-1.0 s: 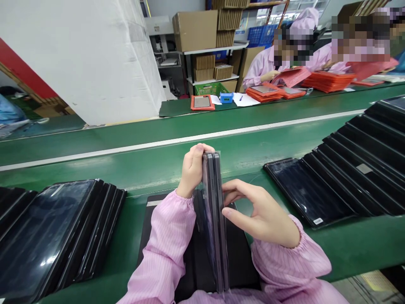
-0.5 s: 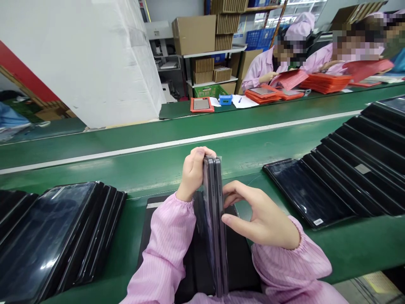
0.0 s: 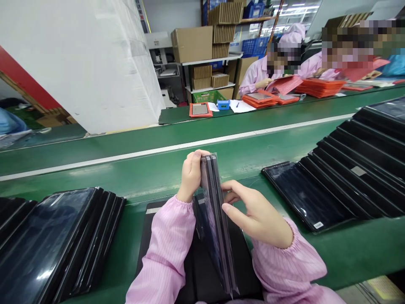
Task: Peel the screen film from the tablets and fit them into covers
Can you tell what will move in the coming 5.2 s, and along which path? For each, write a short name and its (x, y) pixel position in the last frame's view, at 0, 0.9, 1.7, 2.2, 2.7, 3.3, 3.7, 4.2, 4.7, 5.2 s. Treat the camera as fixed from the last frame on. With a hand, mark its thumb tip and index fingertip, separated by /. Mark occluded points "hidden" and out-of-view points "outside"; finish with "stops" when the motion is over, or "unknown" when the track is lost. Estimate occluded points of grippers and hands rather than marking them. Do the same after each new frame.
pair of black tablets in plastic film: (216, 224) (221, 229) (221, 210) (221, 213) (219, 206) (221, 203) (222, 207) (225, 215) (228, 224) (227, 215)
left hand: (197, 149)/(210, 159) (206, 156)/(219, 168) unknown
right hand: (224, 205)/(216, 196) (224, 211)/(224, 202) (219, 237)/(211, 223) (219, 255)/(227, 244) (220, 260)/(225, 238) (226, 255)/(231, 233) (226, 262)/(234, 242) (229, 267)/(227, 244) (229, 276)/(233, 249) (231, 266)/(234, 245)

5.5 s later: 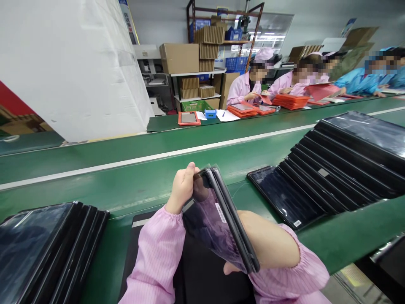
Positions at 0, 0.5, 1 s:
pair of black tablets in plastic film: (218, 220) (214, 224) (210, 228)
right hand: (222, 270)/(216, 243) (231, 220)/(214, 212) (227, 231)/(218, 218)

